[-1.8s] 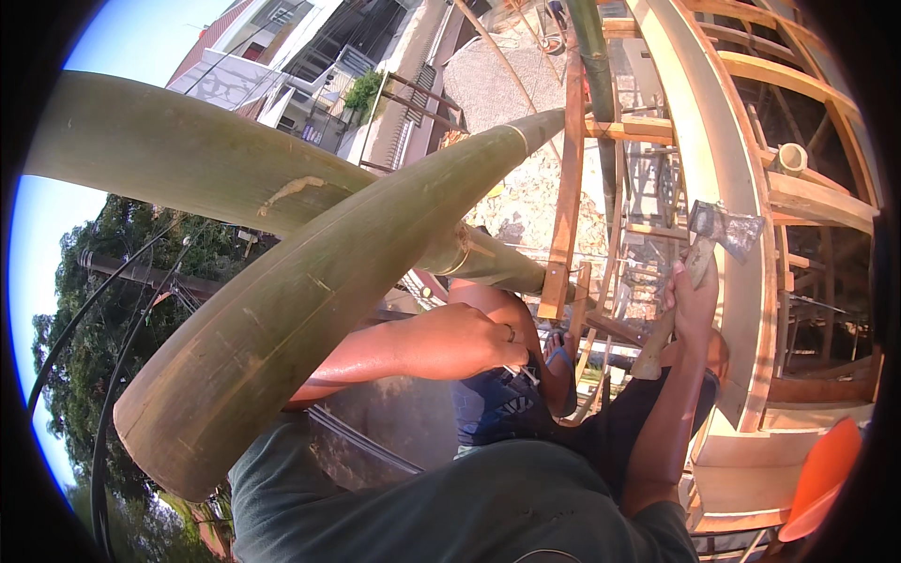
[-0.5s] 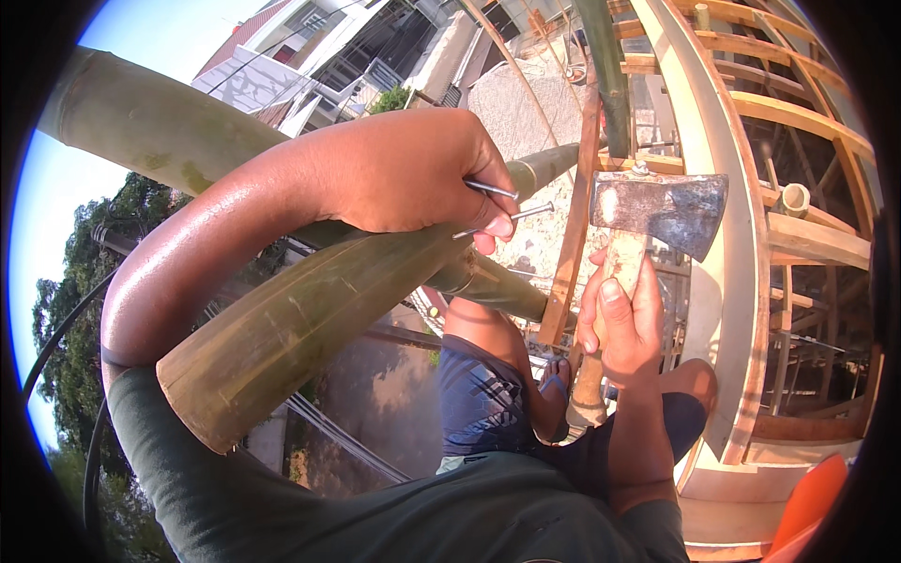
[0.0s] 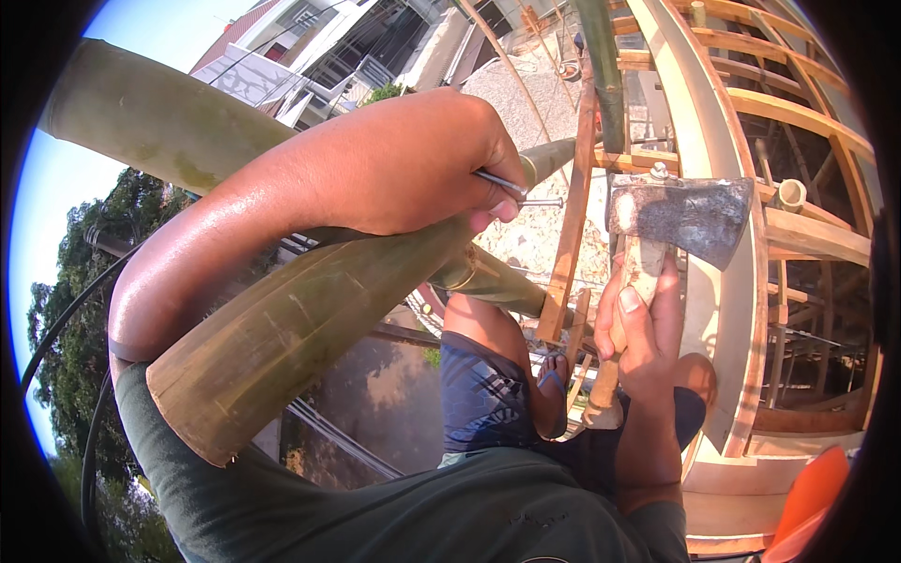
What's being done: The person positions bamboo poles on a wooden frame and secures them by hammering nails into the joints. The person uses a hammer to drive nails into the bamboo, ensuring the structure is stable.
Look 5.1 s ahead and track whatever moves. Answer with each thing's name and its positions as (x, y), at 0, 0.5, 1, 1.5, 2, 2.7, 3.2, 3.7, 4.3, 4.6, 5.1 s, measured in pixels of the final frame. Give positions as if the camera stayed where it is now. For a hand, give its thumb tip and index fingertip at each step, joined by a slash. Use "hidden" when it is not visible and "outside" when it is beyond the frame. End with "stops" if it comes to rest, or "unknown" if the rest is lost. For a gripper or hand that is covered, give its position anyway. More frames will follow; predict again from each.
hatchet with wooden handle: (645, 256) (662, 219) (682, 204) (684, 190) (726, 187) (745, 239) (622, 217) (612, 214) (697, 182) (652, 194) (602, 218)
long steel nails: (515, 196) (507, 186) (503, 178) (500, 183) (500, 188) (500, 189) (499, 190) (491, 197) (490, 198) (496, 197) (490, 203)
left hand: (506, 204)/(471, 208) (503, 201)/(485, 210) (495, 197)/(483, 199) (496, 194)/(467, 214) (498, 199)/(466, 220) (487, 204)/(455, 219) (489, 202)/(460, 220) (488, 208)/(459, 224) (477, 210)/(455, 225) (482, 212)/(459, 227) (479, 218)/(456, 228)
right hand: (635, 282)/(623, 251) (645, 244)/(633, 207) (654, 240)/(644, 192) (650, 224)/(635, 187) (668, 217)/(661, 177) (728, 238)/(718, 215) (644, 263)/(634, 233) (645, 257)/(630, 244) (687, 248)/(658, 234) (685, 231)/(665, 214) (676, 233)/(658, 218)

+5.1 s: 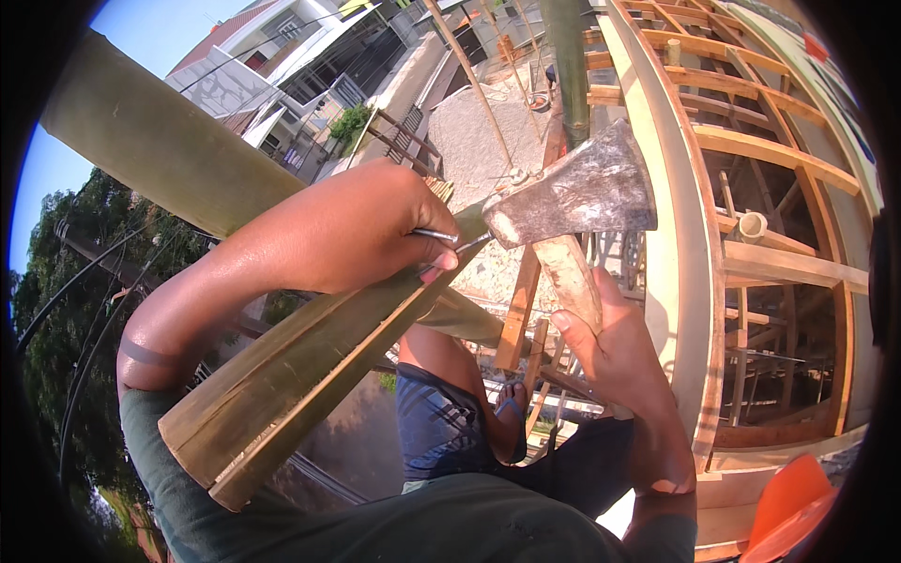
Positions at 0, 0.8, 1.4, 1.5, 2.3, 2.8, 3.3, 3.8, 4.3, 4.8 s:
hatchet with wooden handle: (562, 256) (594, 241) (594, 239) (613, 231) (664, 254) (579, 239) (679, 214) (708, 222) (696, 214) (568, 259)
long steel nails: (456, 242) (456, 252) (475, 231) (462, 229) (462, 249) (490, 236) (494, 243) (497, 239) (495, 240) (489, 251)
left hand: (445, 256)/(424, 264) (438, 263)/(435, 269) (494, 264)/(451, 246) (510, 229)/(460, 222) (485, 222)/(483, 184) (496, 260)/(481, 274) (495, 267)/(459, 286) (490, 264)/(457, 278) (487, 269)/(458, 284) (496, 268)/(463, 283)
right hand: (632, 270)/(616, 255) (610, 293)/(598, 279) (566, 302)/(565, 271) (586, 291)/(580, 266) (646, 288)/(629, 293) (573, 290)/(569, 271) (656, 277)/(626, 266) (655, 274)/(626, 259) (694, 262)/(649, 245) (634, 270)/(627, 243)

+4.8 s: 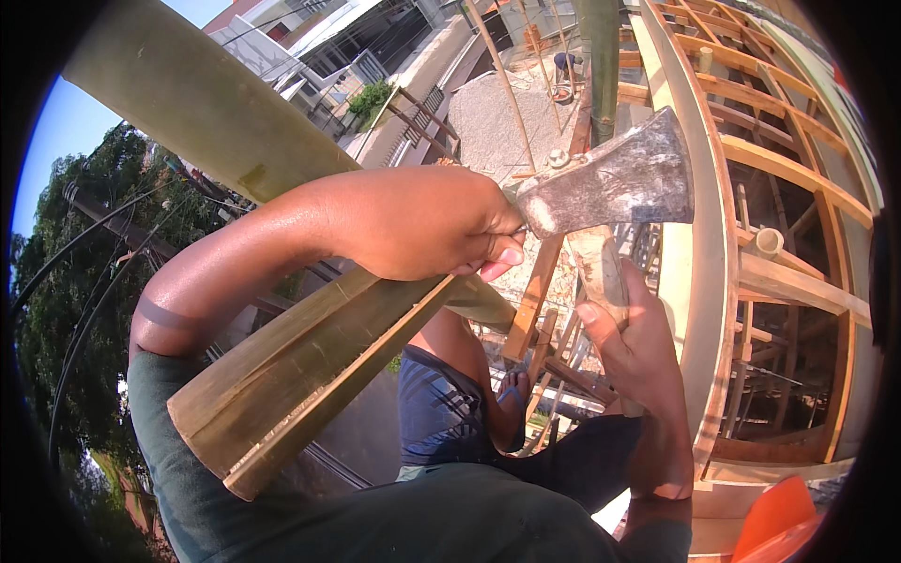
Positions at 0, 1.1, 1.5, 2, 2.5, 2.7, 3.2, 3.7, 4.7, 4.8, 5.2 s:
hatchet with wooden handle: (594, 251) (724, 268) (673, 263) (653, 293) (675, 313) (615, 303) (628, 325) (615, 325) (607, 316) (623, 320) (605, 321)
long steel nails: (518, 232) (520, 216) (517, 148) (504, 261) (539, 269) (532, 262) (519, 271) stops
left hand: (524, 251)/(488, 264) (515, 241)/(489, 240) (556, 184)/(530, 199) (512, 260)/(499, 271) (506, 261)/(497, 266) (509, 265)/(498, 265) (494, 271)/(481, 278) (493, 273)/(482, 277) (493, 270)/(496, 269) (488, 265)/(493, 271) (492, 266)/(483, 275)
right hand: (661, 269)/(653, 241) (703, 298)/(678, 300) (650, 309)/(634, 302) (633, 331)/(613, 322) (636, 345)/(618, 329) (593, 344)/(583, 334) (574, 357)/(580, 332) (573, 357)/(579, 331) (569, 343)/(577, 315) (577, 348)/(580, 323) (562, 346)/(576, 326)

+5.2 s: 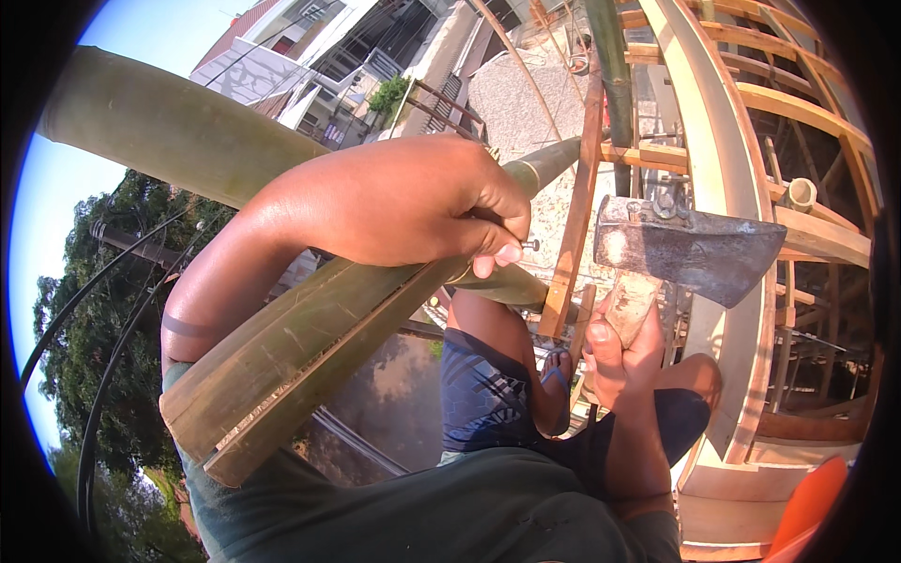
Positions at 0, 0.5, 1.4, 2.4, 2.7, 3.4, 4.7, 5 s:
hatchet with wooden handle: (635, 293) (647, 264) (678, 201) (771, 207) (815, 220) (739, 205) (640, 229) (628, 227)
long steel nails: (525, 245) (578, 139) (497, 186) (515, 203) (519, 200) (516, 198) (519, 202) (508, 191)
left hand: (498, 243)/(492, 253) (695, 130)/(651, 149) (502, 199)/(464, 215) (492, 213)/(473, 224) (494, 217)/(488, 224) (491, 215)/(489, 221) (484, 211)/(465, 218) (480, 211)/(463, 217)
right hand: (590, 322)/(606, 300) (607, 300)/(609, 283) (629, 248)/(626, 234) (728, 274)/(697, 253) (739, 264)/(705, 240) (683, 258)/(672, 245) (616, 283)/(634, 255) (658, 269)/(646, 241)

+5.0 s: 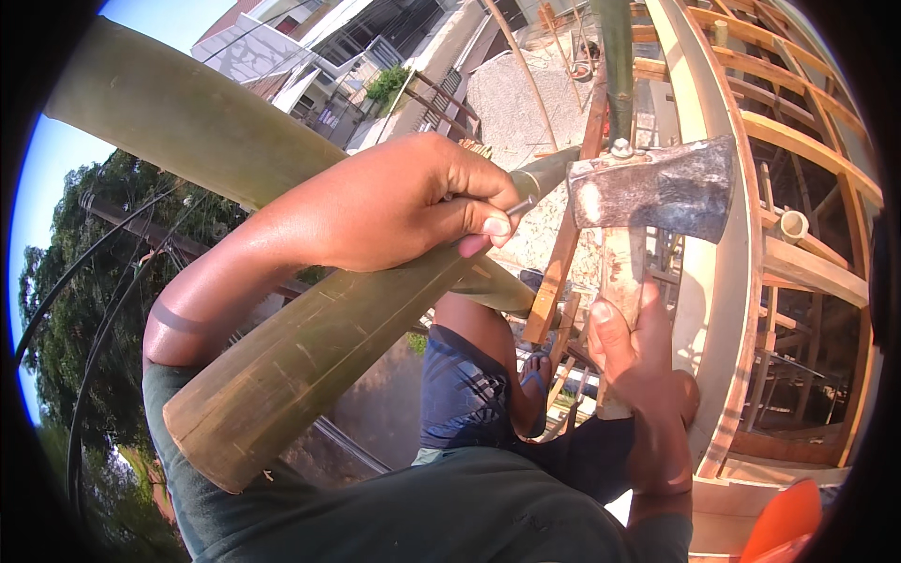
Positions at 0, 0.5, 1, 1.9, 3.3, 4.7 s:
hatchet with wooden handle: (624, 251) (661, 236) (727, 247) (677, 313) (618, 258) (790, 237)
long steel nails: (517, 210) (517, 213) (520, 177) (466, 171) (519, 212) (523, 226)
left hand: (487, 227)/(469, 231) (501, 226)/(474, 232) (509, 209)/(499, 216) (487, 171)/(466, 214) (493, 232)/(467, 242) (490, 238)/(476, 253)
right hand: (649, 294)/(639, 265) (668, 277)/(660, 252) (696, 284)/(682, 270) (660, 322)/(658, 321) (622, 303)/(618, 265) (736, 281)/(710, 230)

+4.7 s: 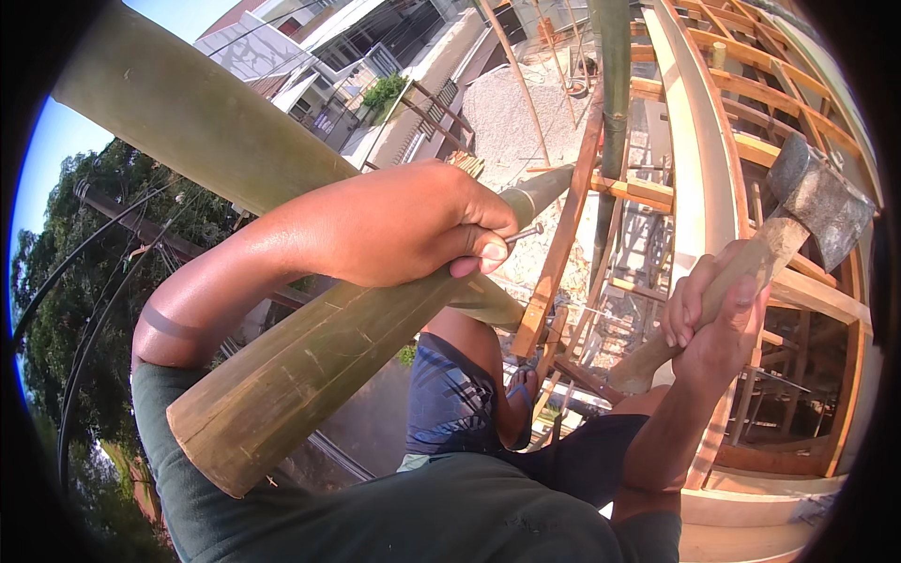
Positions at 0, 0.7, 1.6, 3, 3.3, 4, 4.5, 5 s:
hatchet with wooden handle: (771, 251) (643, 255) (646, 230) (630, 242) (789, 226) (724, 240) (685, 232) (678, 271)
long steel nails: (518, 236) (517, 221) (513, 228) (500, 242) (515, 230) (510, 222) (518, 233) (496, 190)
left hand: (486, 247)/(472, 261) (509, 246)/(471, 251) (507, 257)/(472, 262) (493, 263)/(456, 266) (518, 264)/(472, 267) (517, 253)/(513, 240) (522, 237)/(511, 260) (526, 167)/(516, 196)
right hand: (718, 291)/(695, 244) (634, 284)/(637, 258) (710, 271)/(678, 228) (686, 250)/(671, 247) (748, 258)/(716, 216) (713, 268)/(686, 262) (666, 270)/(651, 243) (662, 285)/(649, 288)

